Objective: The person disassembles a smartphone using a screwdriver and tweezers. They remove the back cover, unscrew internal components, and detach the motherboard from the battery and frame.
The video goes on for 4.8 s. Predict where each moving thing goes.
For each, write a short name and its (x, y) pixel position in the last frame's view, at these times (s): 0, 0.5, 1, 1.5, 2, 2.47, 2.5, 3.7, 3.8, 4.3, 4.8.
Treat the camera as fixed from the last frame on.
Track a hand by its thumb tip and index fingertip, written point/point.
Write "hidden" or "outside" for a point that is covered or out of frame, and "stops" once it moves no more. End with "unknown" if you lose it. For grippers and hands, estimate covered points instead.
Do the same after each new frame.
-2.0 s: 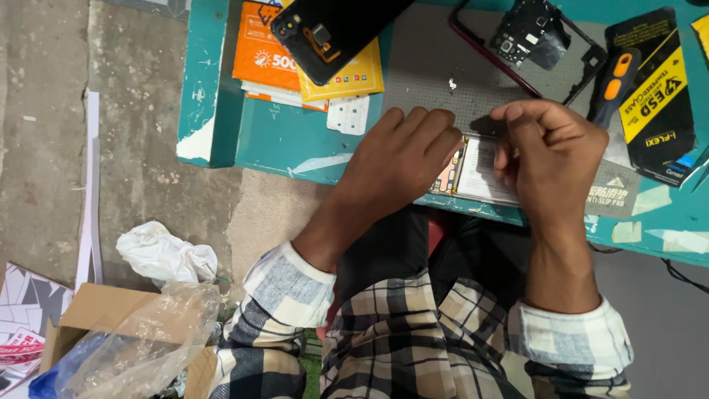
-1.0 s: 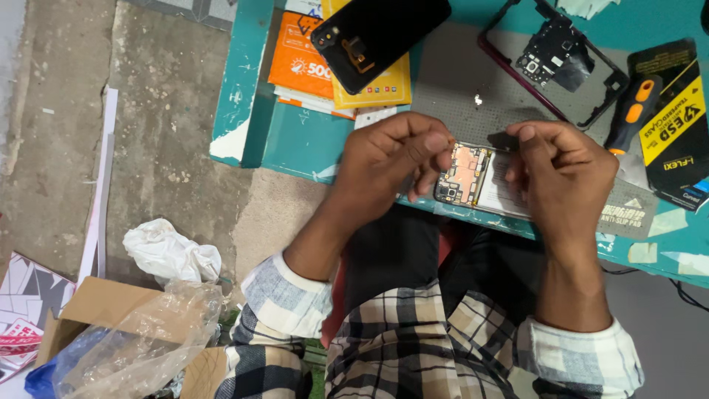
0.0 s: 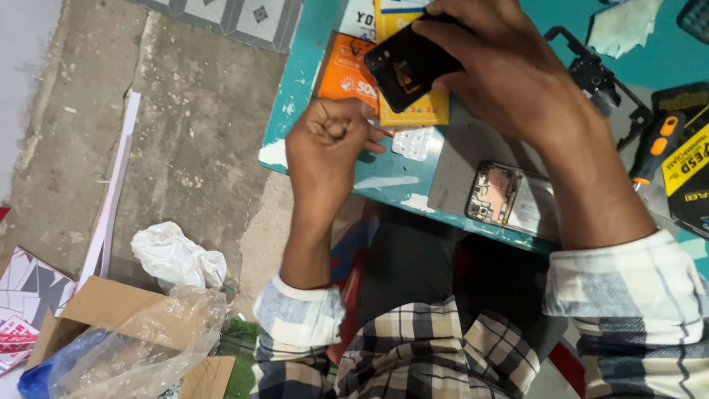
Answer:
black phone panel with orange flex cable: (427, 58) (419, 54) (431, 73) (656, 50) outside outside outside outside stops
left hand: (364, 111)/(364, 110) (371, 117)/(366, 114) (369, 121)/(369, 103) (401, 131)/(403, 113) (695, 124)/(696, 119) (674, 124)/(689, 115) (675, 124)/(689, 116) (511, 174)/(533, 146) (497, 200)/(513, 151) (485, 222)/(500, 143) (479, 213)/(487, 136)
right hand: (439, 89)/(424, 29) (428, 89)/(412, 19) (446, 70)/(452, 45) (667, 61)/(703, 36) outside (702, 183)/outside (703, 183)/outside (653, 214)/(695, 186) (589, 240)/(665, 188) (549, 243)/(646, 178) (543, 234)/(662, 168)

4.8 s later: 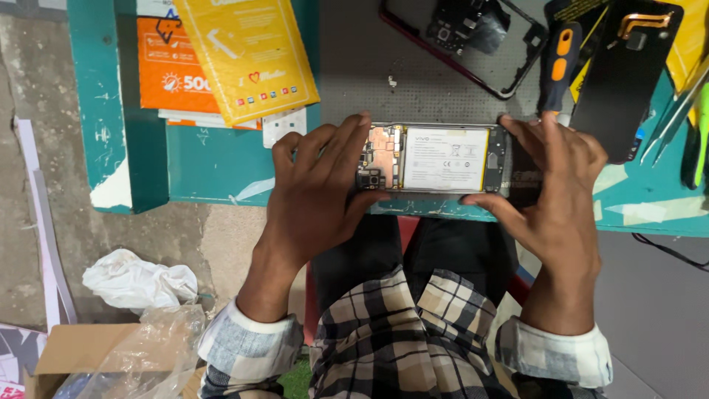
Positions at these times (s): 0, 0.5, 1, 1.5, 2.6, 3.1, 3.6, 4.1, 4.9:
black and orange screwdriver: (557, 71) (557, 71) (577, 73) (643, 137) (577, 118) (572, 121) (553, 129) (557, 113) (567, 109)
left hand: (385, 200)/(361, 121) (385, 202)/(365, 134) (388, 201)/(365, 138) (393, 202)/(369, 137) (393, 197)/(387, 150) stops
right hand: (463, 202)/(551, 112) (591, 140)/(613, 124) (558, 100)/(587, 81) (604, 142)/(674, 124) (539, 119)/(641, 115) (528, 124)/(630, 117) (514, 129)/(586, 117) (521, 115)/(596, 103) (540, 112)/(614, 107)

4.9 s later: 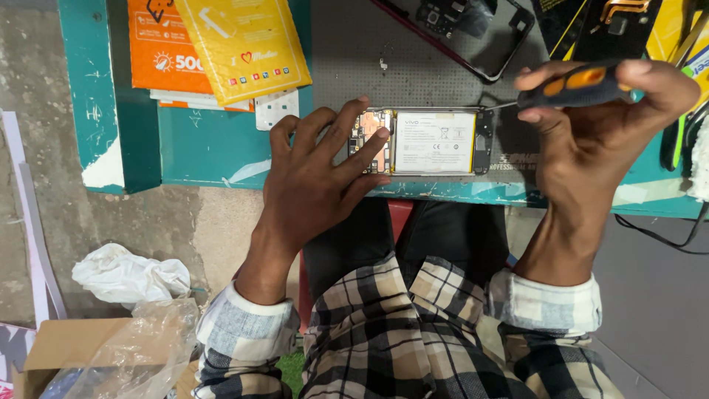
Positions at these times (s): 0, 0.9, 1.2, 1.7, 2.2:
black and orange screwdriver: (562, 89) (536, 80) (553, 79) (559, 80) (548, 84)
right hand: (535, 94)/(608, 84) (495, 97)/(578, 54) (506, 104)/(590, 66) (525, 100)/(603, 71) (511, 101)/(590, 68)

